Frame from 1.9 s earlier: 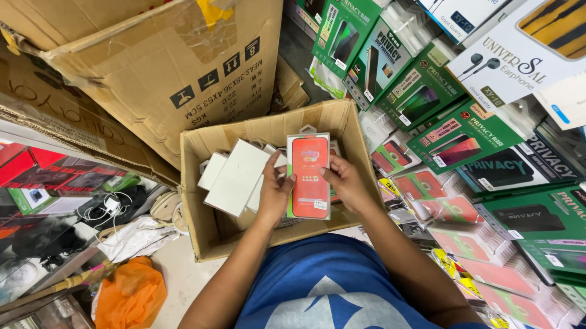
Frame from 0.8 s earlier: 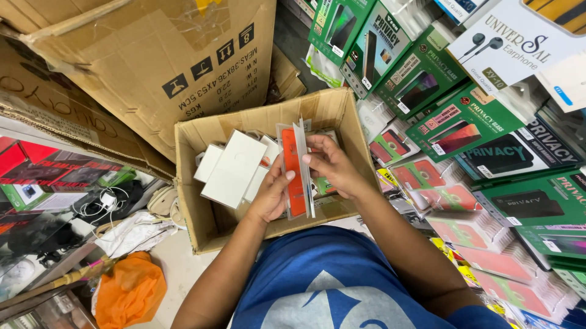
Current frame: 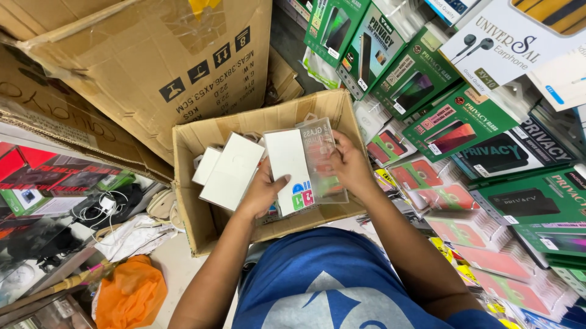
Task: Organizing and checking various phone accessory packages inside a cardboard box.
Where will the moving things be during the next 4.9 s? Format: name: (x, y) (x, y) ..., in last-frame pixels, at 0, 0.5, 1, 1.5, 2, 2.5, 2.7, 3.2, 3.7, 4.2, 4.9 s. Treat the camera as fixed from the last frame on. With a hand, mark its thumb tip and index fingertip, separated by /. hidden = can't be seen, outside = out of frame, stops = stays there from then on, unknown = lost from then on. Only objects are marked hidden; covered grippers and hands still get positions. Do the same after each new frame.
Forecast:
clear screen protector case with red front and white back: (298, 169) (283, 168) (298, 171) (300, 176) (302, 177) (296, 166) (284, 160) (235, 167) (232, 167) stops
left hand: (289, 178)/(284, 151) (281, 174)/(275, 152) (294, 170)/(270, 140) (290, 170)/(268, 143) (296, 170)/(277, 150) (311, 184)/(276, 145) (300, 190)/(269, 139) (251, 194)/(227, 148) (253, 190)/(229, 148) (265, 185)/(245, 152) (285, 184)/(273, 153)
right hand: (332, 155)/(326, 133) (338, 151)/(336, 130) (321, 159)/(315, 148) (313, 163)/(308, 146) (312, 162)/(308, 153) (310, 158)/(304, 151) (304, 158)/(292, 152) (317, 155)/(316, 140) (324, 158)/(321, 141) (311, 159)/(303, 150) (314, 165)/(323, 139)

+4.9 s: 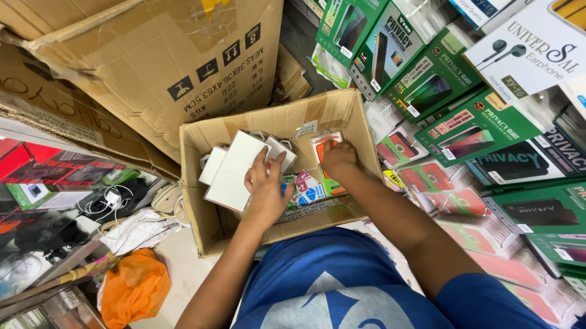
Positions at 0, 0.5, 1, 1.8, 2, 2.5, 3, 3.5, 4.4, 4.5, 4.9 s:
clear screen protector case with orange and white insert: (331, 165) (326, 170) (324, 166) (317, 175) (315, 175) (310, 172) (309, 169) (295, 163) (287, 157) (295, 160) (309, 167)
left hand: (294, 186)/(282, 154) (300, 190)/(292, 159) (302, 189)/(296, 160) (323, 188)/(310, 147) (317, 187)/(308, 150) (303, 172)/(306, 154) (288, 164)/(289, 159) (284, 158)/(286, 155) (273, 152)/(278, 149) (282, 154)/(285, 149) (299, 160)/(296, 150)
right hand: (322, 165)/(332, 139) (320, 169)/(340, 145) (328, 163)/(328, 154) (317, 175)/(319, 159) (315, 175)/(317, 154) (322, 168)/(321, 151) (340, 170)/(347, 126) (323, 163)/(324, 149) (330, 158)/(325, 145) (334, 154)/(327, 141) (333, 154)/(333, 132)

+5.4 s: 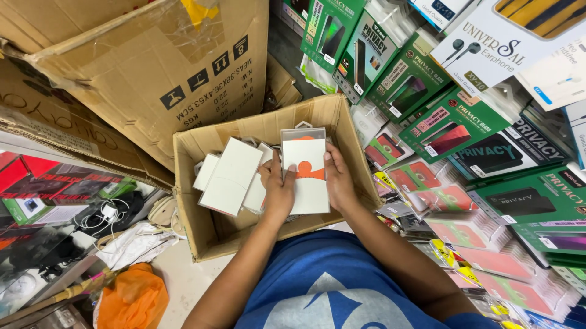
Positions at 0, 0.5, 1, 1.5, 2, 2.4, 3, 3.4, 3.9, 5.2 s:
clear screen protector case with orange and white insert: (305, 171) (307, 172) (311, 176) (301, 169) (235, 167) (236, 170) (234, 170) (231, 174) stops
clear 111D screen protector case with green band: (317, 159) (317, 159) (317, 159) (317, 159) (317, 159) (317, 159) (316, 164) (330, 156) (322, 157) (313, 175)
left hand: (293, 169)/(276, 152) (291, 172)/(281, 146) (301, 191)/(289, 160) (315, 200)/(286, 150) (252, 199)/(229, 151) (248, 200)/(232, 154) (259, 184)/(235, 151) (308, 177)/(308, 167) (297, 171)/(290, 150) (297, 175)/(305, 165)
right hand: (327, 153)/(320, 143) (325, 156)/(320, 147) (330, 150)/(340, 128) (317, 146)/(316, 135) (315, 157)/(316, 138) (314, 176)/(324, 154) (308, 178)/(322, 138) (316, 173)/(338, 141) (325, 163)/(315, 157) (322, 166)/(316, 155)

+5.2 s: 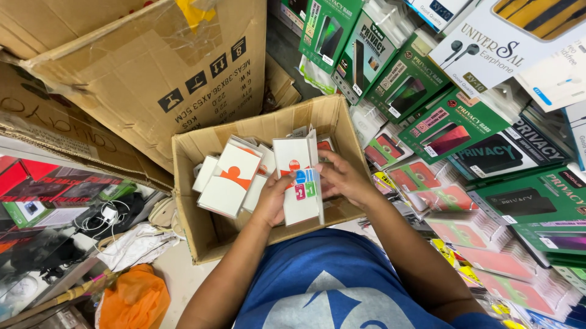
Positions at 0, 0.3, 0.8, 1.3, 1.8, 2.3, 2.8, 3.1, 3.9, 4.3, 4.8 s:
clear 111D screen protector case with green band: (299, 179) (303, 181) (283, 182) (289, 177) (301, 180) (302, 180) (279, 172) (233, 165) (225, 173) stops
clear 111D screen protector case with red and white insert: hidden hidden hidden hidden (318, 157) (318, 157) (318, 157) (318, 157) (318, 157) (303, 166) (293, 165)
left hand: (294, 177)/(303, 166) (296, 189)/(288, 161) (281, 193)/(276, 161) (280, 178)/(265, 155) (290, 174)/(267, 150) (292, 171)/(280, 155) (297, 198)/(271, 149) (251, 194)/(231, 148) (263, 183)/(240, 150) (274, 189)/(259, 161) (280, 188)/(267, 162)
right hand: (320, 166)/(314, 156) (335, 164)/(328, 145) (338, 162)/(333, 142) (330, 162)/(323, 147) (317, 165)/(311, 156) (321, 161)/(311, 156) (305, 166)/(295, 160) (314, 169)/(309, 160) (320, 168)/(323, 151) (316, 174)/(329, 148) (317, 161)/(321, 159)

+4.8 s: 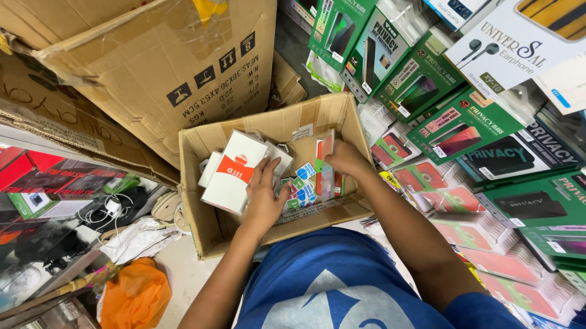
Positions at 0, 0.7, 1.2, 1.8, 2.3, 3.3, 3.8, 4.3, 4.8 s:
clear 111D screen protector case with red and white insert: (326, 166) hidden (331, 178) (319, 174) (294, 175) (305, 176) (278, 170) (304, 172) (306, 171)
blue dust removal sticker: hidden hidden (311, 169) (302, 169) (290, 170) (306, 174) hidden hidden hidden
left hand: (289, 186)/(277, 160) (321, 185)/(309, 152) (304, 181)/(304, 154) (296, 189)/(289, 154) (285, 190)/(274, 155) (298, 192)/(289, 158) (276, 181)/(266, 154) (301, 176)/(279, 147) (309, 181)/(273, 148)
right hand: (326, 160)/(329, 158) (317, 170)/(317, 146) (321, 165)/(319, 150) (337, 162)/(330, 149) (340, 164)/(336, 148) (316, 173)/(319, 166) (323, 176)/(324, 163) (327, 164)/(337, 135) (323, 165)/(319, 150)

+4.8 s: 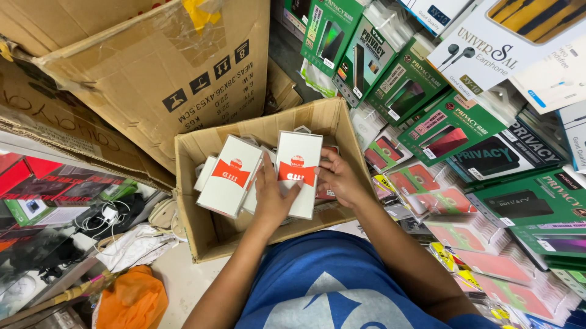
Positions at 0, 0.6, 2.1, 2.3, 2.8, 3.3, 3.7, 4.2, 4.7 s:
clear 111D screen protector case with red and white insert: (297, 174) (240, 164) (232, 174) stops
clear 111D screen protector case with red and white insert: (327, 172) (327, 172) (302, 156) (300, 161) (311, 174) (310, 173) (310, 171) (300, 169) (280, 168)
left hand: (302, 185)/(265, 153) (256, 192)/(235, 148) (300, 177)/(290, 155) (299, 171)/(298, 152) (314, 184)/(307, 153) (301, 175)/(301, 156) (304, 184)/(297, 157) (284, 181)/(277, 156) (275, 179)/(268, 156)
right hand: (315, 169)/(311, 154) (323, 157)/(320, 141) (317, 175)/(322, 138) (302, 181)/(298, 158) (312, 173)/(314, 155) (319, 168)/(317, 151) (330, 163)/(324, 153) (336, 164)/(333, 146) (332, 163)/(332, 146)

